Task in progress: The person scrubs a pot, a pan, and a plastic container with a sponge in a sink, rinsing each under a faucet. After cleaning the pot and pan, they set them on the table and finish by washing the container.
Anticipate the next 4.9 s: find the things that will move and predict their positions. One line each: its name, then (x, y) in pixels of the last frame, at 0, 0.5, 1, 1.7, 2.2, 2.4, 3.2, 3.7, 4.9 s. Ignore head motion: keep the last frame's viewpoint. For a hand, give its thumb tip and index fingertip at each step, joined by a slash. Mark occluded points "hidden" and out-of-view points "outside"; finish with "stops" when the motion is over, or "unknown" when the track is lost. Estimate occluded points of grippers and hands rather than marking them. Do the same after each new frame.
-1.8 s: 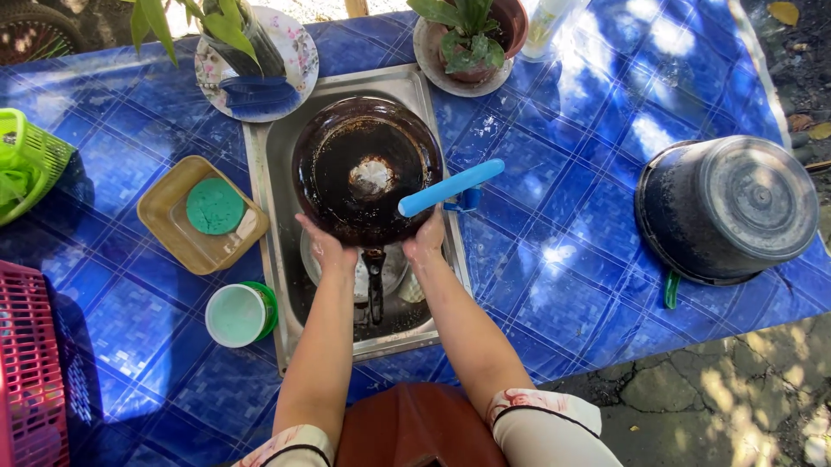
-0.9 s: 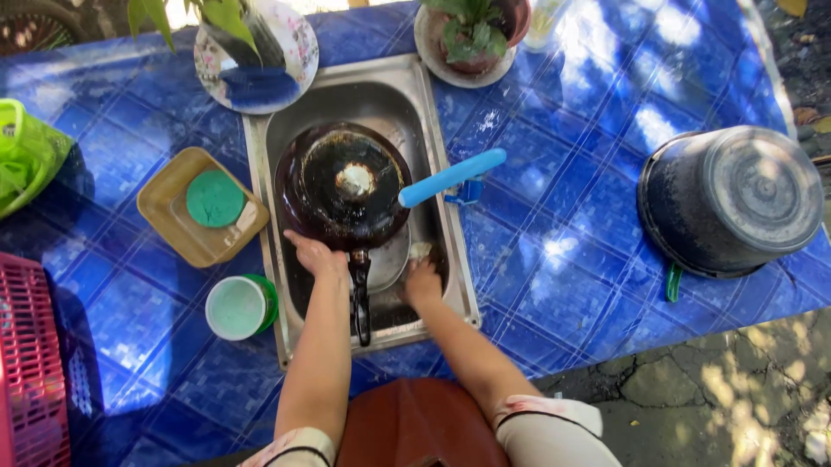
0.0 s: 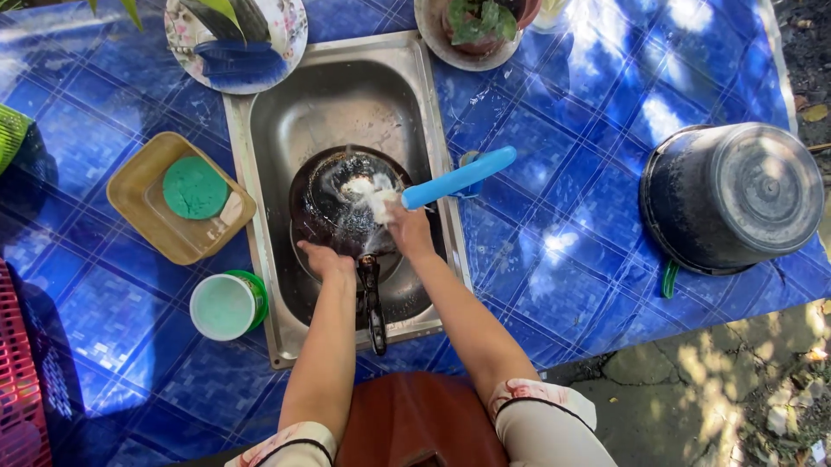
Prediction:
dark maroon frying pan: (352, 204) (357, 202) (356, 184) (366, 124) (383, 106) (366, 112) (353, 144) (342, 186) (365, 227)
pale yellow sponge: (382, 204) (393, 201) (419, 285) stops
left hand: (299, 244)/(319, 234) (303, 227)/(327, 228) (295, 229)/(315, 210) (407, 217)/(393, 213) (393, 216)/(397, 214) (406, 230)/(391, 221) (382, 231)/(365, 228) (368, 271)/(350, 263) (378, 302)/(366, 285)
right hand: (393, 222)/(385, 201) (406, 205)/(402, 210) (422, 228)/(407, 225) (459, 156)/(447, 163) (463, 151)/(443, 138) (462, 145)/(441, 130) (429, 180)/(412, 173) (412, 173)/(410, 191) (396, 215)/(399, 194)

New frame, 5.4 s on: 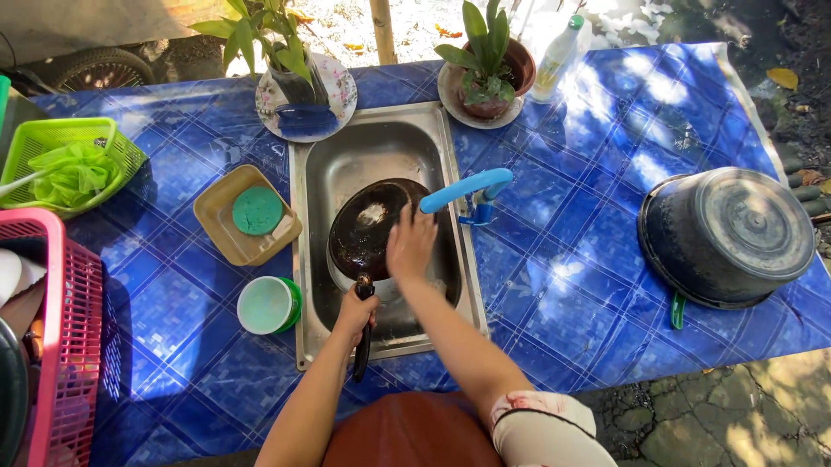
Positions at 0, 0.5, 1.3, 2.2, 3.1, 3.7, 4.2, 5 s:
dark maroon frying pan: (377, 230) (381, 231) (387, 244) (370, 236) (369, 239) (370, 238) (383, 231) (382, 239)
pale yellow sponge: (423, 300) (423, 300) hidden (393, 196) (367, 226) (381, 207) (413, 277) (413, 277)
left hand: (377, 299)/(373, 292) (369, 306)/(361, 303) (374, 319)/(367, 308) (386, 267)/(366, 226) (392, 262)/(341, 226) (396, 267)/(360, 231) (390, 261)/(370, 227) (400, 270)/(379, 234)
right hand: (395, 226)/(409, 204) (431, 254)/(433, 250) (403, 229)/(404, 218) (404, 220)/(412, 196) (379, 244)/(380, 231) (391, 221)/(392, 211) (420, 236)/(428, 216) (404, 199)/(405, 203)

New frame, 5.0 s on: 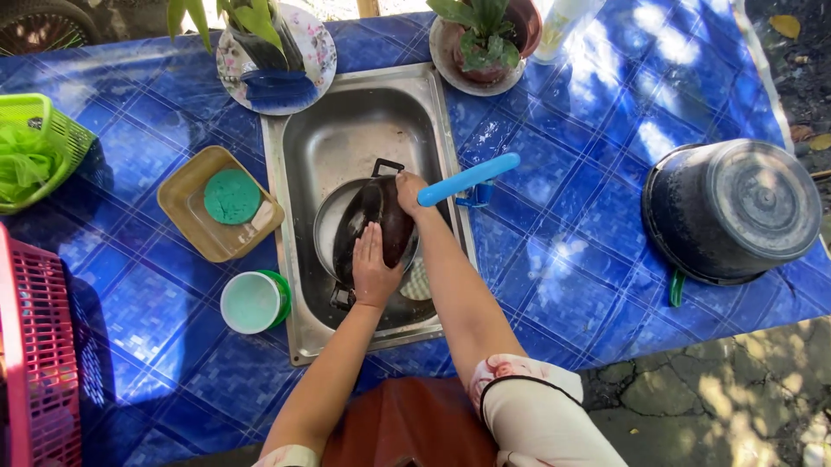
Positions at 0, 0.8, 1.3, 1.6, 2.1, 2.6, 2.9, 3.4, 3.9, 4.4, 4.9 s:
dark maroon frying pan: (377, 224) (391, 240) (397, 227) (402, 217) (413, 192) (388, 175) (380, 129) (407, 102) (417, 96) (374, 155) (384, 178)
left hand: (399, 261)/(376, 225) (423, 191)/(424, 176) (438, 198)/(432, 176) (445, 174)/(439, 150) (407, 230)/(390, 199) (312, 207)/(338, 194) (320, 191)/(339, 175) (419, 201)/(411, 200) (414, 224)/(408, 226) (380, 246)/(368, 243) (387, 275)/(365, 261)
right hand: (397, 176)/(398, 178) (433, 219)/(410, 212) (450, 210)/(432, 200) (464, 211)/(445, 197) (480, 194)/(457, 181) (469, 170)/(450, 167) (458, 163)/(429, 153) (469, 162)/(447, 149) (439, 171)/(419, 163) (410, 188)/(395, 188) (433, 212)/(433, 200)

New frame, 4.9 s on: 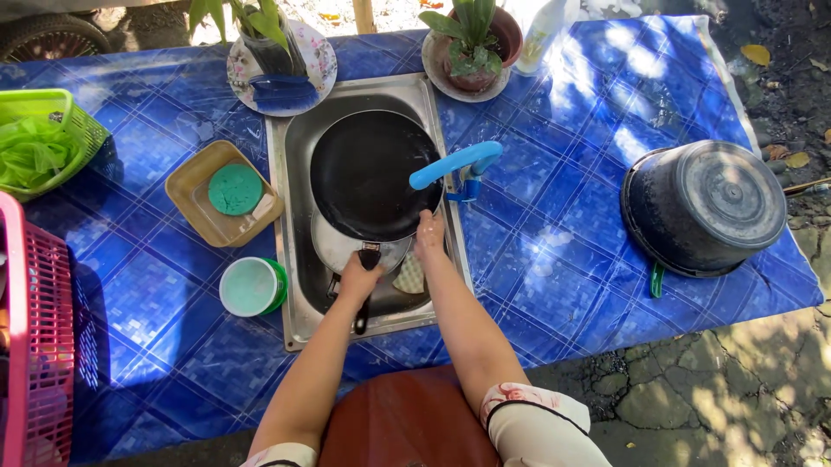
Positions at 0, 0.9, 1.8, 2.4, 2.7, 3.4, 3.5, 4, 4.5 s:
dark maroon frying pan: (375, 175) (362, 200) (410, 201) (381, 212) (364, 221) (397, 176) (392, 174) (374, 160) (370, 158)
left hand: (377, 265)/(356, 251) (354, 276)/(333, 266) (414, 270)/(413, 251) (393, 189)/(359, 175) (385, 181)/(355, 162) (396, 211)/(365, 194) (409, 226)/(383, 213) (402, 217)/(391, 215) (391, 229)/(382, 209)
right hand: (422, 208)/(421, 198) (375, 255)/(382, 236) (435, 246)/(436, 234) (414, 251)/(409, 249) (405, 256)/(404, 254) (433, 218)/(439, 198) (432, 213)/(437, 194) (407, 208)/(407, 205) (398, 210)/(391, 210)

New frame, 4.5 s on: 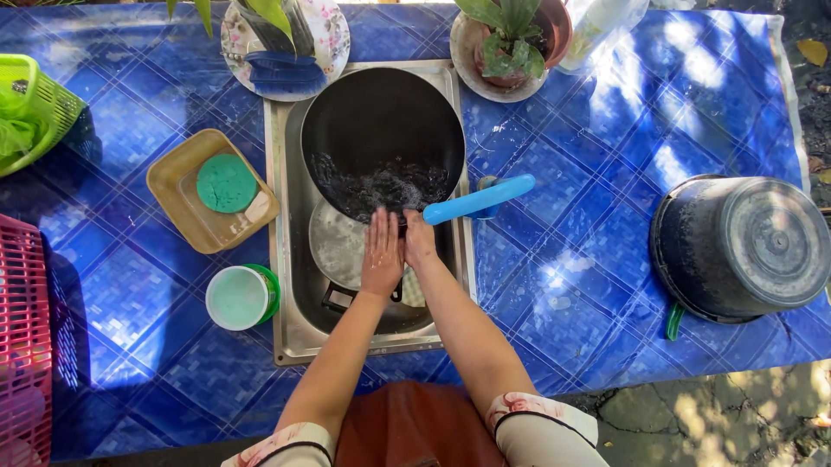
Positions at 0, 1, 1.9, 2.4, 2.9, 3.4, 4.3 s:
dark maroon frying pan: (383, 147) (391, 120) (348, 101) (345, 112) (350, 147) (366, 165) (247, 205)
left hand: (401, 239)/(393, 216) (411, 223)/(413, 227) (390, 195)/(398, 204) (375, 213)/(358, 211) (358, 250)/(334, 246) (394, 277)/(388, 260) (324, 280)/(327, 289)
right hand: (409, 209)/(401, 208) (415, 181)/(412, 176) (412, 200)/(414, 200) (459, 201)/(457, 190) (510, 204)/(516, 196) (470, 242)/(463, 229) (465, 196)/(455, 186)

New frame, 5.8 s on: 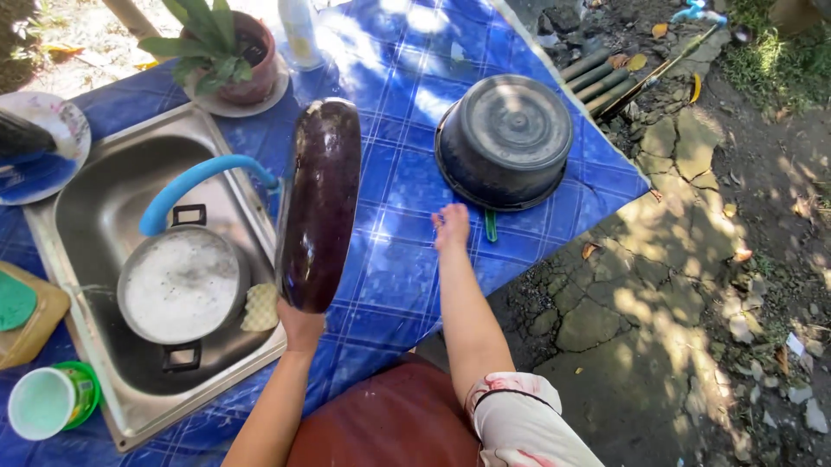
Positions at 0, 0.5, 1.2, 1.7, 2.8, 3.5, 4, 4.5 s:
dark maroon frying pan: (319, 205) (278, 153) (350, 146) (371, 172) (395, 164) stops
pale yellow sponge: (261, 307) (261, 307) (261, 307) (261, 307) (279, 309) hidden hidden hidden
steel pot with black handles: (183, 285) (183, 285) (183, 285) (183, 285) (197, 286) (208, 284) (205, 281) (187, 272)
black plastic basin: (504, 141) (523, 100) (384, 152) (371, 154) stops
left hand: (322, 285)/(316, 273) (330, 240)/(328, 241) (337, 231)/(307, 213) (382, 247)/(349, 214) (251, 342)/(243, 325) (263, 320)/(267, 318) (246, 327)/(249, 326) (229, 304)/(234, 294)
right hand: (449, 205)/(455, 202) (492, 165)/(497, 158) (410, 217)/(398, 214) (432, 217)/(427, 193) (286, 348)/(282, 310) (281, 349)/(286, 322) (281, 344)/(287, 326) (284, 341)/(289, 331)

